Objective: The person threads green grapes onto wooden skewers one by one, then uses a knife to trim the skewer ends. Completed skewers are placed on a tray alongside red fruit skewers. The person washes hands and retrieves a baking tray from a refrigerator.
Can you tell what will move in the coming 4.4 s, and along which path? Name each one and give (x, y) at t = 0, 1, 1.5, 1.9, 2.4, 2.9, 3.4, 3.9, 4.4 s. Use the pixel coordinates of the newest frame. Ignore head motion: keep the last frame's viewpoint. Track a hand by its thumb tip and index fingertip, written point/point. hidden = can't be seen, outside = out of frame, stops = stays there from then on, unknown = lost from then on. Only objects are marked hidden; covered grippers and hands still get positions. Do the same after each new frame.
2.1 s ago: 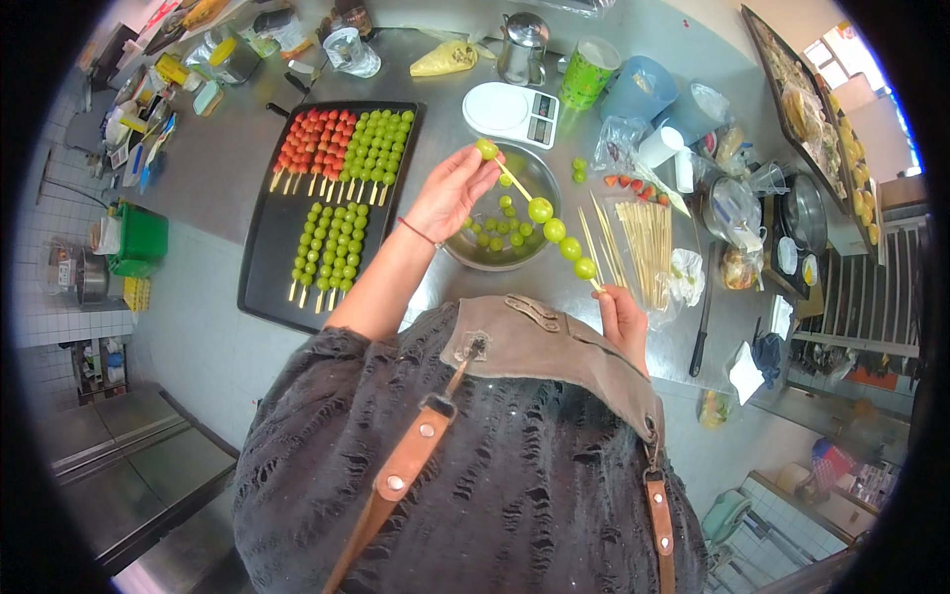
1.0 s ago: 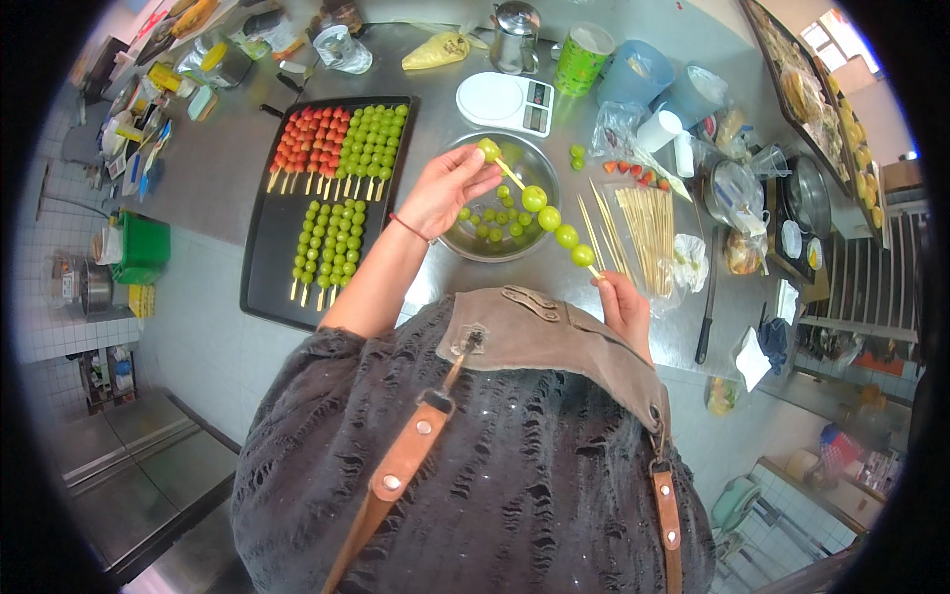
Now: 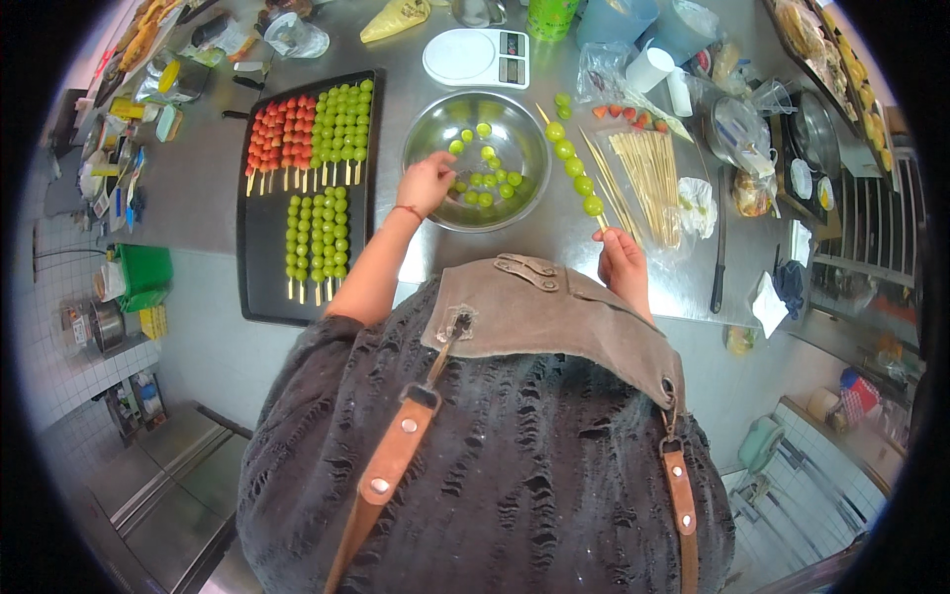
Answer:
wooden skewer with green grapes: (573, 168) (562, 168) (571, 176) (566, 169) (563, 188) (564, 199) (596, 187) (614, 204) (609, 210)
green grape: (555, 132) (540, 139) (550, 146) (538, 131) (519, 151) (521, 159) (571, 143) (605, 172) (600, 180)
green grape: hidden hidden hidden (469, 132) (435, 117) (430, 130) (450, 142) (460, 138) (444, 166)
left hand: (453, 175)/(451, 163) (485, 168)/(478, 154) (485, 172)/(485, 159) (461, 136)/(469, 113) (428, 133)/(425, 100) (439, 152)/(413, 100) (440, 139)/(450, 130) (432, 140)/(469, 117) (445, 175)/(444, 157)
right hand: (607, 232)/(594, 237) (602, 226)/(591, 234) (609, 236)/(597, 243) (614, 237)/(602, 243) (637, 267)/(624, 264) (638, 274)/(623, 276) (642, 266)/(627, 271) (635, 267)/(624, 272) (632, 273)/(621, 278)

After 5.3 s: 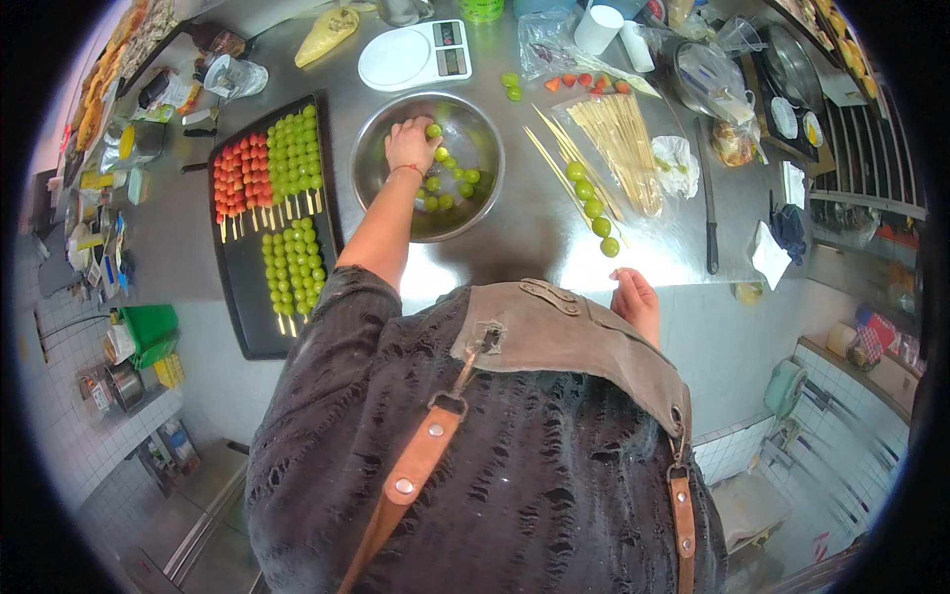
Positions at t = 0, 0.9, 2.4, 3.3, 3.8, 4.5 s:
wooden skewer with green grapes: (591, 205) (458, 189) (489, 163) (533, 147) (499, 163) (468, 193)
green grape: (576, 172) (408, 162) (451, 133) (505, 116) (465, 139) (434, 177)
green grape: (433, 132) (337, 140) (429, 119) (493, 102) (441, 124) (410, 165)
green grape: hidden hidden hidden hidden (393, 121) (371, 155)
left hand: (436, 139)/(428, 123) (320, 150)/(332, 133) (372, 149)/(382, 135) (452, 185)/(457, 170) (384, 132)/(391, 107) (368, 168)/(365, 141)
right hand: (624, 273)/(612, 278) (553, 252)/(543, 255) (566, 232)/(552, 240) (581, 210)/(570, 217) (581, 229)/(569, 238) (573, 258)/(561, 268)

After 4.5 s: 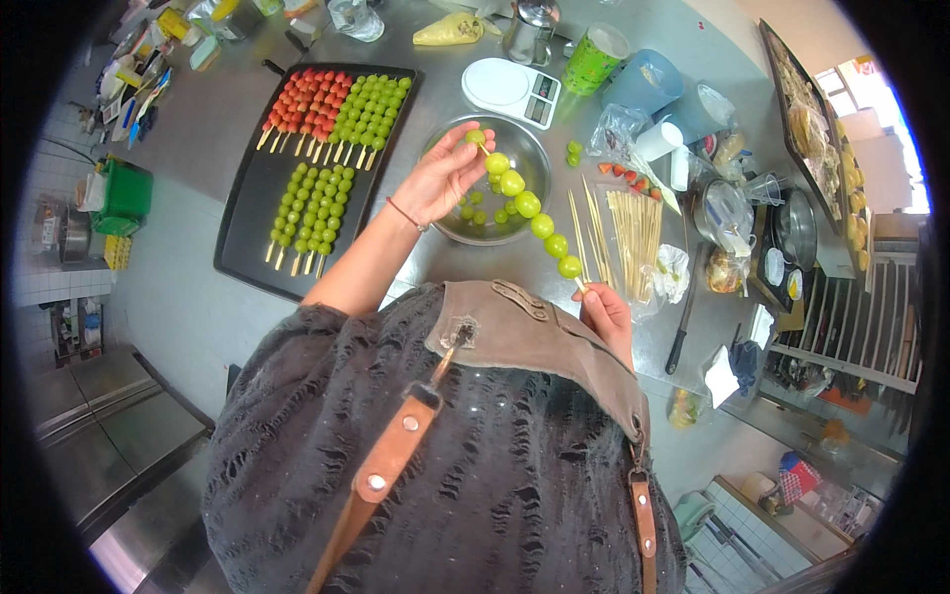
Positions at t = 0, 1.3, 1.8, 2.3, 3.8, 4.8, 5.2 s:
wooden skewer with green grapes: (530, 208) (518, 156) (508, 147) (500, 145) (472, 154) stops
green grape: (511, 183) (501, 132) (490, 102) (474, 100) (453, 123) (457, 132) (450, 134)
green grape: (497, 163) (492, 113) (483, 84) (465, 78) (438, 103) (445, 111) (437, 114)
green grape: (475, 138) (482, 99) (477, 68) (458, 62) (425, 88) (428, 88) (425, 99)
left hand: (468, 146)/(475, 126) (463, 131)/(524, 149) (509, 173)/(533, 175) (494, 161)/(523, 165) (436, 115)/(475, 119) (422, 91)/(446, 85) (403, 91)/(442, 85)
right hand: (588, 292)/(575, 298) (558, 251)/(539, 250) (528, 231)/(509, 228) (525, 230)/(510, 229) (521, 243)/(508, 240) stops

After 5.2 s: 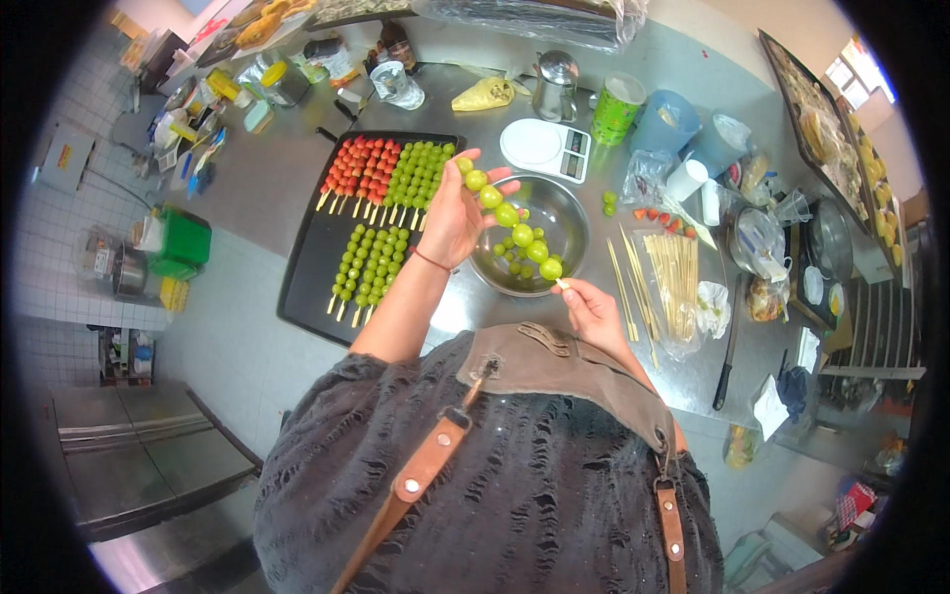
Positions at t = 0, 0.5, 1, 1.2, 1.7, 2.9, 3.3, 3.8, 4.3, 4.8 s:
wooden skewer with green grapes: (508, 215) (493, 185) (379, 221) (362, 226) (351, 236) (344, 268) stops
green grape: (490, 196) (482, 155) (367, 207) (353, 212) (338, 221) hidden hidden hidden hidden hidden
green grape: (477, 180) (475, 140) (356, 196) (342, 202) (330, 214) hidden hidden hidden hidden hidden
green grape: (465, 166) (467, 126) (347, 187) (333, 193) (323, 208) hidden hidden hidden hidden hidden
left hand: (445, 160)/(478, 152) (511, 260)/(527, 263) (380, 239)/(408, 233) (362, 244)/(389, 240) (367, 266)/(386, 261) (331, 297)/(331, 295) (372, 252)/(372, 239) (505, 250)/(508, 243) (532, 250)/(528, 238) (495, 223)/(506, 195)
right hand: (564, 290)/(554, 288) (522, 259)/(508, 252) (433, 280)/(423, 278) (410, 284)/(402, 282) (387, 278)/(383, 274) (529, 352)/(533, 351) (619, 354)/(623, 354) (643, 354)/(651, 351) (645, 350)/(650, 353) (669, 333)/(671, 318)

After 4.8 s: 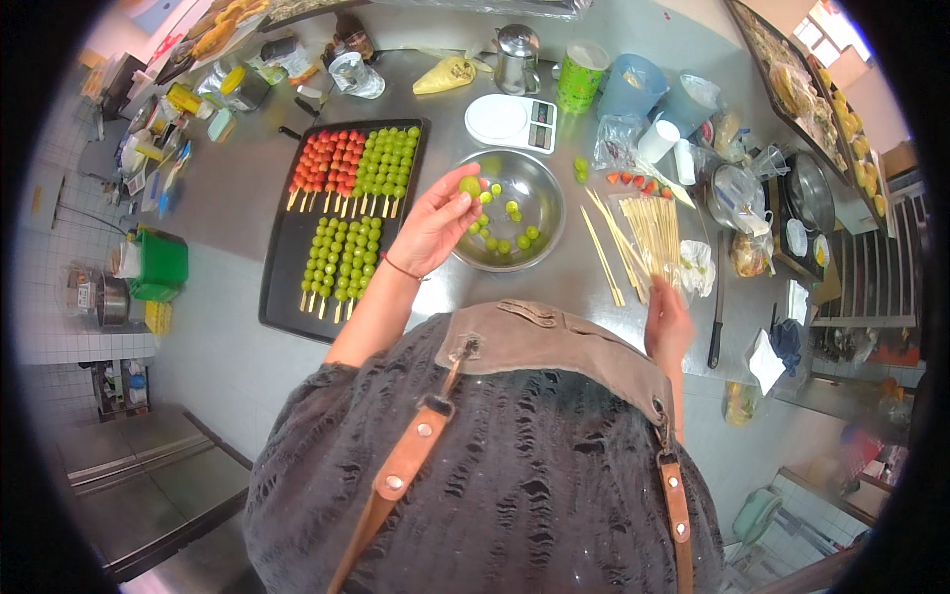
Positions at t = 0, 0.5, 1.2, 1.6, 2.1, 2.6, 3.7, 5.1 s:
wooden skewer: (623, 241) (553, 224) (540, 225) (525, 200) (589, 203) (550, 224) (550, 231) (553, 203)
green grape: (471, 187) (470, 177) (498, 197) (547, 229) (607, 231) (585, 248) (583, 256) (575, 232)
green grape: hidden hidden hidden hidden hidden (491, 182) (483, 182) (561, 217)
left hand: (465, 198)/(473, 168) (469, 189)/(471, 160) (501, 209)/(504, 182) (540, 238)/(542, 216) (502, 252)/(505, 237) (496, 194)/(484, 174) (492, 192)/(474, 177) (527, 217)/(525, 204)
right hand: (655, 293)/(656, 278) (627, 279)/(618, 252) (598, 271)/(590, 253) (568, 261)/(570, 256) (620, 264)/(627, 267) (609, 274)/(615, 275) (606, 283)/(611, 281) (589, 261)/(594, 266)

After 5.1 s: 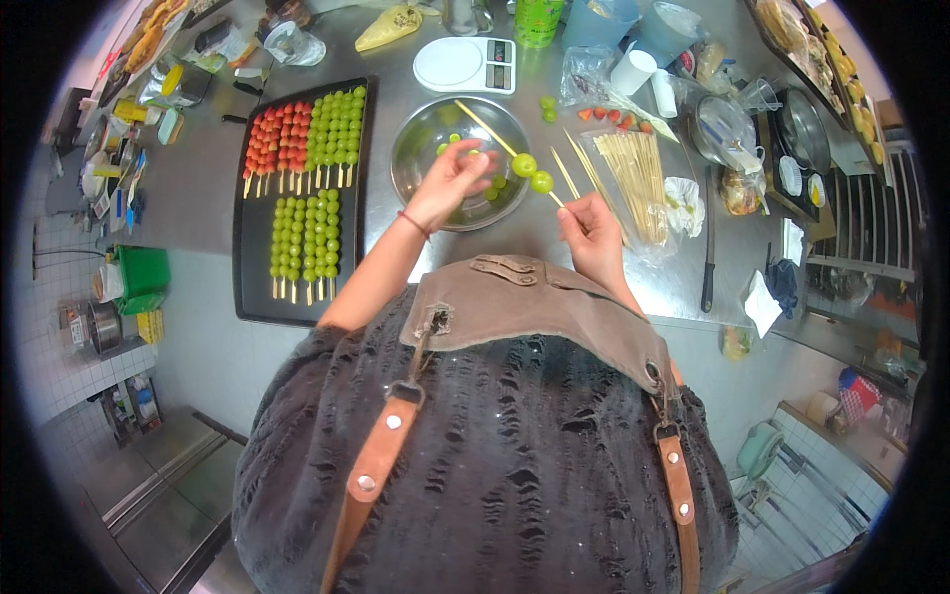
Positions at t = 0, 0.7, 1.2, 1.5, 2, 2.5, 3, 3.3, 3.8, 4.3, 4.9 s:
wooden skewer: (512, 153) (559, 148) (510, 180) (511, 182) (498, 169) (495, 162) (552, 163) (563, 175) (523, 172) stops
green grape: (542, 183) (587, 176) (556, 204) (554, 206) (539, 204) (526, 204) (566, 195) (583, 204) (554, 198) (554, 205) (551, 208)
green grape: (524, 166) (571, 159) (533, 190) (530, 192) (518, 188) (511, 185) (558, 176) (573, 187) (536, 184) (535, 190) (532, 192)
green grape: hidden (453, 138) (420, 129) (426, 137) (488, 165) (492, 165) (550, 159) (562, 171) (518, 168) stops
green grape: hidden hidden hidden hidden hidden hidden hidden hidden (448, 122) (455, 128) (473, 140)
left hand: (487, 170)/(485, 155) (441, 145)/(455, 134) (400, 133)/(431, 121) (407, 139)/(437, 127) (478, 167)/(489, 151) (469, 155)/(490, 150) (461, 183)/(463, 165) (489, 193)/(500, 173) (432, 124)/(455, 116) (436, 131)/(459, 123) (468, 148)/(479, 131)
right hand: (561, 214)/(567, 218) (607, 214)/(612, 217) (585, 232)/(590, 228) (582, 235)/(587, 231) (560, 233)/(565, 231) (550, 228)/(547, 233) (580, 222)/(580, 229) (595, 230)/(603, 235) (579, 224)/(587, 225) (579, 231)/(588, 232) (570, 233)/(576, 237)

